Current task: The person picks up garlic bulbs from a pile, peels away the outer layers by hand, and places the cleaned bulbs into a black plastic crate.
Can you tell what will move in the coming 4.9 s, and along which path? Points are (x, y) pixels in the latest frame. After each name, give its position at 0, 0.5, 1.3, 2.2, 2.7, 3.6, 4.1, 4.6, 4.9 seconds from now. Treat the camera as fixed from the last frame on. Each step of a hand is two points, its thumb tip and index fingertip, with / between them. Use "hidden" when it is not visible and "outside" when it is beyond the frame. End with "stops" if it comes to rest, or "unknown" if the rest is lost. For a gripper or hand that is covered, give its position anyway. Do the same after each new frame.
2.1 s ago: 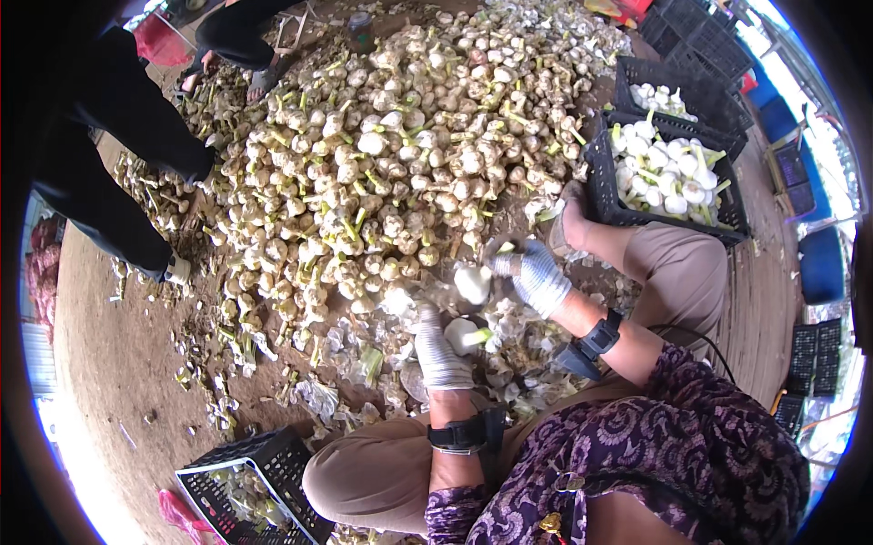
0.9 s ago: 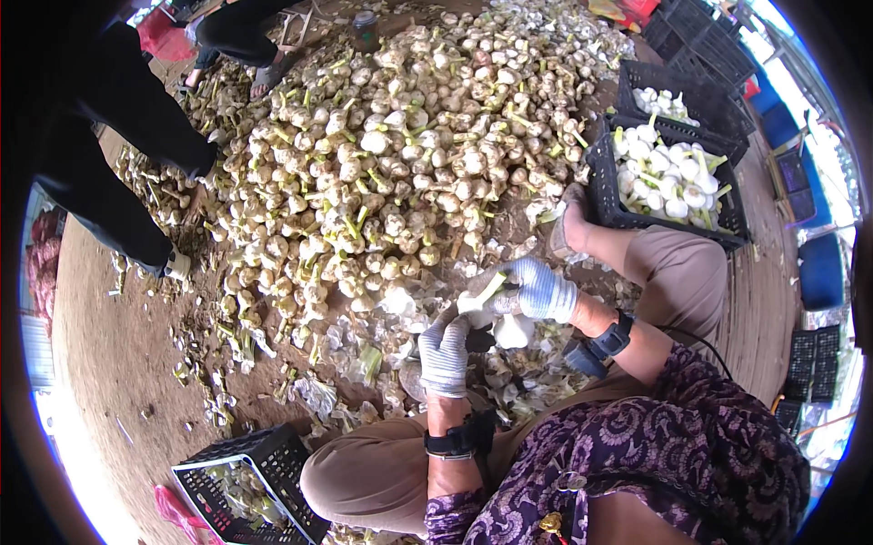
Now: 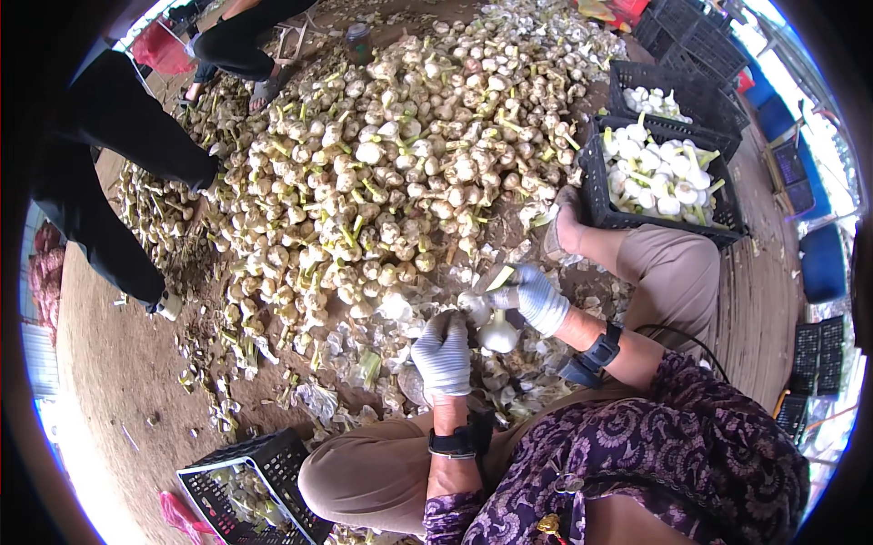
white garlic bulb with green stalk: (499, 334) (491, 340) (501, 336) (478, 341) hidden hidden hidden hidden hidden
garlic bulb with green stalk: hidden hidden hidden hidden hidden hidden (402, 337) (428, 328) (430, 328)
left hand: (456, 316)/(457, 312) (457, 307)/(453, 312) (471, 325)/(471, 327) (434, 304)/(432, 293) (489, 325)/(477, 315) (445, 345)/(435, 343) (407, 330)/(392, 322) (445, 333)/(386, 309) (447, 335)/(389, 307)
right hand: (488, 297)/(481, 288) (480, 306)/(472, 295) (493, 293)/(491, 286) (478, 305)/(479, 299) (722, 170)/(729, 157) (401, 255)/(393, 247) (426, 345)/(395, 322) (427, 308)/(417, 284) (439, 312)/(423, 284)

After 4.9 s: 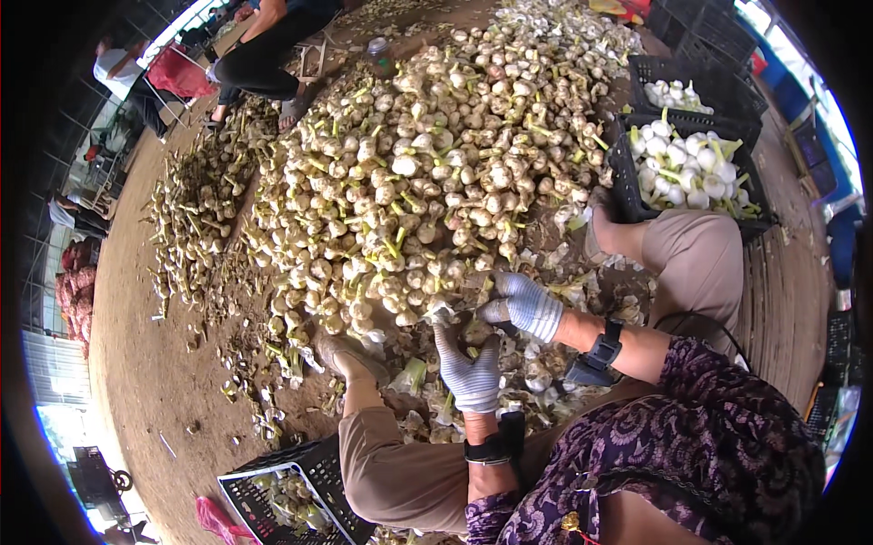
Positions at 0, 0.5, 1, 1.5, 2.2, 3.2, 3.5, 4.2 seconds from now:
left hand: (492, 338)/(436, 313) (490, 340)/(436, 313) (464, 344)/(445, 321) (499, 323)/(465, 304) (465, 337)/(457, 327) (456, 333)/(443, 326) (461, 345)/(432, 333) (477, 331)/(460, 318)
right hand: (485, 316)/(467, 289) (482, 312)/(476, 301) (490, 326)/(467, 298) (503, 302)/(488, 294) (494, 330)/(474, 318) (490, 309)/(483, 305) (490, 292)/(490, 295) (480, 315)/(476, 309)

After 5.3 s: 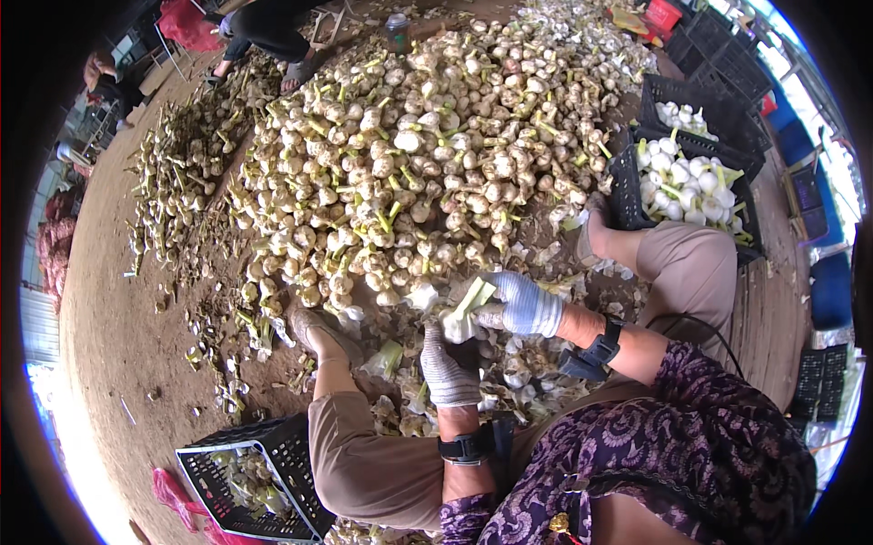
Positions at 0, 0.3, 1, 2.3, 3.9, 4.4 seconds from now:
garlic bulb with green stalk: (458, 327) (459, 335) (461, 322) (451, 326) (459, 326) (451, 363)
left hand: (424, 321)/(459, 311) (432, 325)/(452, 317) (427, 332)/(414, 323) (439, 337)/(438, 331) (443, 342)/(444, 342) (440, 340)/(438, 338)
right hand: (474, 320)/(460, 299) (479, 318)/(454, 305) (473, 294)/(466, 293) (473, 327)/(461, 323) (480, 305)/(477, 296) (457, 303)/(447, 292)

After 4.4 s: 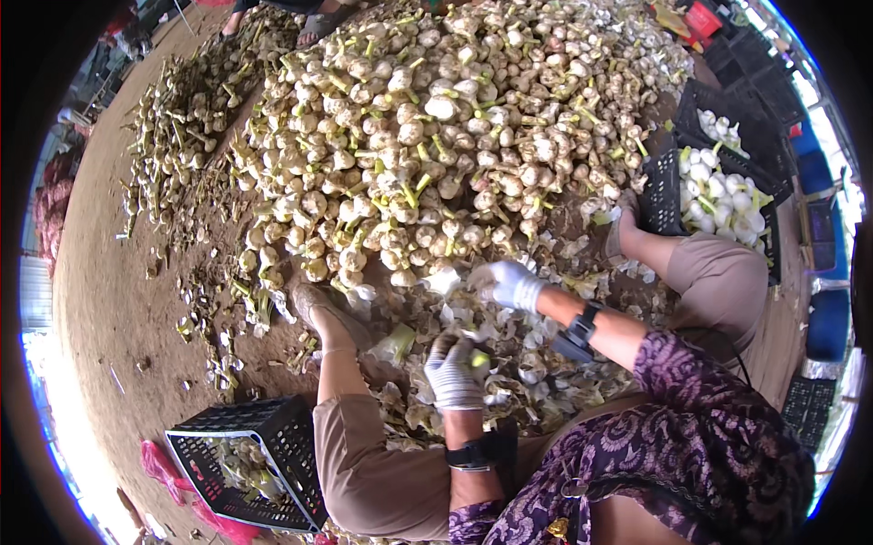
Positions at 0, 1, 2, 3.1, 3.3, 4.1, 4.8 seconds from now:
garlic bulb with green stalk: (475, 361) (470, 359) hidden (502, 371) (499, 365) (512, 358) (513, 345)
garlic bulb with thick stalk: hidden (449, 284) (506, 321) (502, 338) (496, 330) (521, 312) (527, 285)
left hand: (465, 335)/(463, 333) (457, 336)/(437, 323) (519, 331)/(485, 302) (463, 330)/(498, 319) (461, 329)/(500, 319) (506, 327)/(509, 323) (508, 301)/(508, 304)
right hand: (480, 293)/(470, 279) (454, 306)/(444, 272) (514, 299)/(501, 267) (520, 313)/(492, 301) (520, 310)/(486, 277) (511, 281)/(505, 286) (535, 260)/(534, 261)

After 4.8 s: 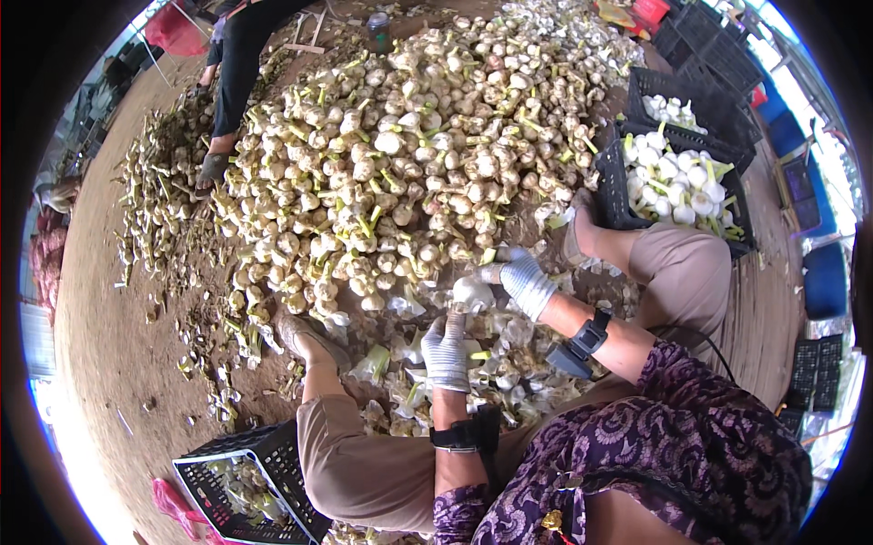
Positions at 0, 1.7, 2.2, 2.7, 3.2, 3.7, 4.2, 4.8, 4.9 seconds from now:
garlic bulb with green stalk: (471, 350) (599, 131) (428, 122) stops
garlic bulb with thick stalk: (472, 293) (594, 152) (408, 124) stops
garlic bulb with green stalk: hidden hidden (479, 236) (462, 301) (470, 315) (461, 318) (440, 328) (434, 330) (445, 328)
left hand: (457, 310)/(462, 314) (448, 322)/(443, 313) (471, 326)/(470, 321) (469, 323)/(431, 297) (486, 324)/(450, 301) (461, 324)/(450, 310) (437, 326)/(424, 312) (420, 326)/(433, 318) (419, 329)/(414, 323)
right hand: (480, 269)/(479, 270) (629, 154)/(626, 147) (485, 242)/(482, 232) (476, 283)/(459, 279) (470, 293)/(461, 272) (476, 306)/(456, 276) (461, 324)/(437, 289) (460, 308)/(447, 289) (464, 297)/(453, 286)

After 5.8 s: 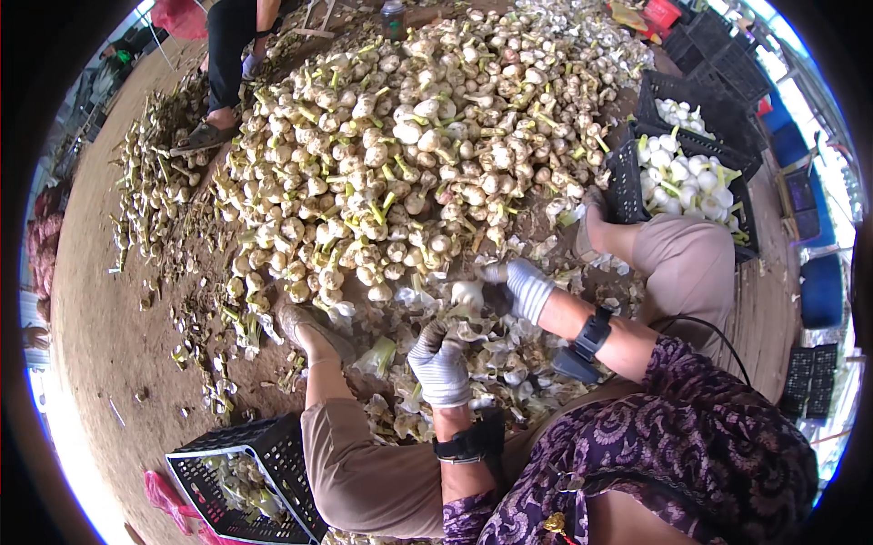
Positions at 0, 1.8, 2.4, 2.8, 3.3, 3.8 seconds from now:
garlic bulb with green stalk: (467, 296) hidden hidden hidden (497, 363) (491, 350)
small brownish garlic bulb: hidden hidden (459, 303) (488, 311) (483, 324) (476, 317)
left hand: (458, 323)/(457, 319) (472, 315)/(475, 308) (466, 307)/(440, 296) (498, 316)/(476, 299) (493, 327)/(475, 310) (477, 319)/(462, 301)
right hand: (483, 268)/(479, 274) (475, 243)/(455, 230) (475, 275)/(457, 282) (491, 293)/(472, 269) (499, 304)/(478, 271) (498, 303)/(481, 279)

